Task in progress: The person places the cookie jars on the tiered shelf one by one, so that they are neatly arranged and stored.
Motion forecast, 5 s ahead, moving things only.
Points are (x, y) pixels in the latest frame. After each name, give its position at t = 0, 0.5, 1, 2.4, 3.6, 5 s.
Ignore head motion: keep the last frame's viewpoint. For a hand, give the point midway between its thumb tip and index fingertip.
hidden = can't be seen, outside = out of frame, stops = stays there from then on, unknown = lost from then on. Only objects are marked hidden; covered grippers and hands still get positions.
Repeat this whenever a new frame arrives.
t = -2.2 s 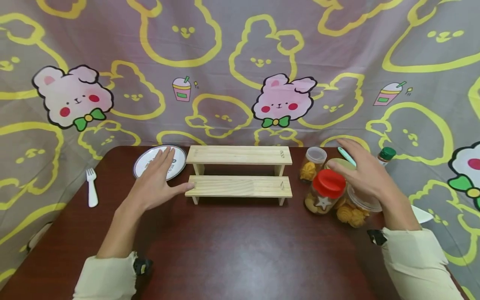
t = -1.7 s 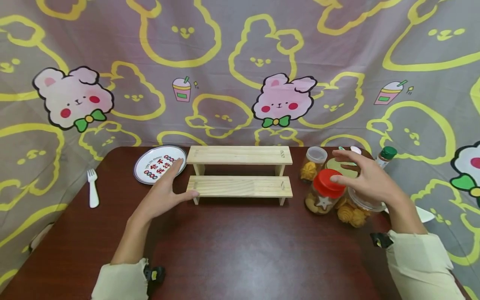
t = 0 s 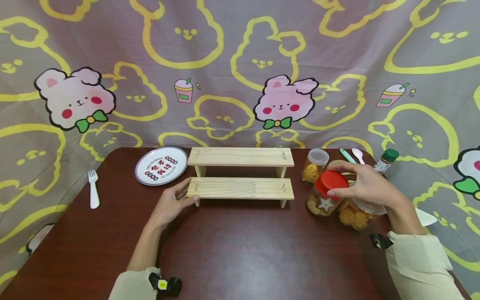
red-lidded cookie jar with star: (326, 194) (323, 187) (320, 177) (301, 144) (268, 141) (234, 138)
right hand: (327, 182) (328, 173) (328, 159) (308, 121) (270, 121) (231, 117)

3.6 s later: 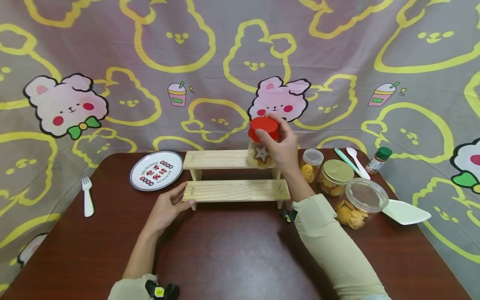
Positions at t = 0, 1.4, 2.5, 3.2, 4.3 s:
red-lidded cookie jar with star: (263, 142) (228, 140) (209, 140) stops
right hand: (263, 122) (225, 120) (205, 119) (214, 118) (257, 130)

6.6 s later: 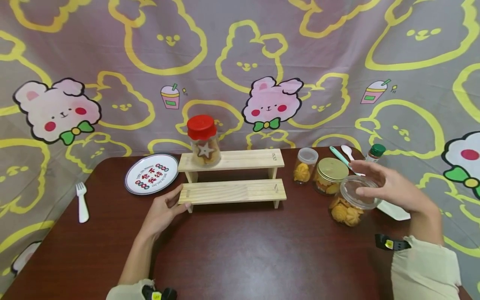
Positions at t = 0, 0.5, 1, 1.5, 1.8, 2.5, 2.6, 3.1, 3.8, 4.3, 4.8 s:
large clear-lidded cookie jar: (353, 202) (353, 201) (350, 201) (340, 196) (334, 188) (319, 170) (317, 166) (305, 155) (284, 148) (278, 144) (267, 143)
right hand: (353, 177) (352, 189) (350, 187) (340, 183) (334, 175) (320, 157) (318, 153) (304, 140) (283, 132) (276, 125) (264, 123)

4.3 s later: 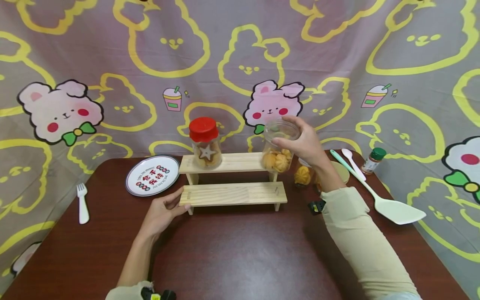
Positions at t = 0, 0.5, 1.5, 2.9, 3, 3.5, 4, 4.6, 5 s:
large clear-lidded cookie jar: (280, 147) (269, 145) (259, 144) stops
right hand: (278, 128) (265, 125) (259, 123) (302, 144) (304, 146) (305, 155) (305, 157) (306, 153) (303, 153)

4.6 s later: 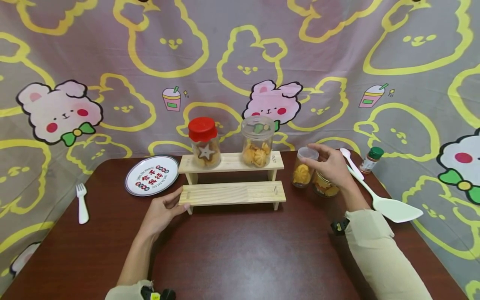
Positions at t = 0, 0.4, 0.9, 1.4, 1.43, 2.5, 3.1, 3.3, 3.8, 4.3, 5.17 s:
small clear cookie jar: (305, 167) (300, 167) (292, 173) (280, 177) (279, 177) (262, 179) (240, 181) (234, 182) (217, 181) (206, 180) (206, 180)
right hand: (305, 152) (301, 152) (293, 159) (279, 164) (279, 164) (259, 165) (237, 167) (229, 168) (212, 167) (201, 167) (214, 166)

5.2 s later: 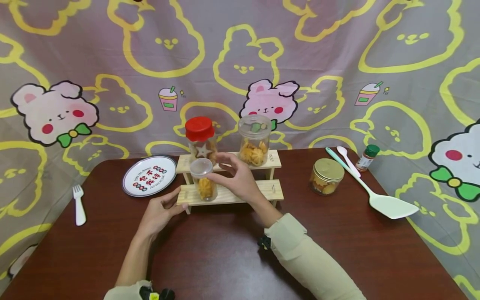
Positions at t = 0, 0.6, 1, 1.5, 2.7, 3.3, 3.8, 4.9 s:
gold-lidded cookie jar: (326, 177) (326, 177) (326, 177) (326, 177) (326, 177) (326, 177) (324, 175) (307, 174)
right hand: (212, 166) (238, 165) (264, 160) (292, 157) (328, 161) (326, 166) (324, 165) (307, 163)

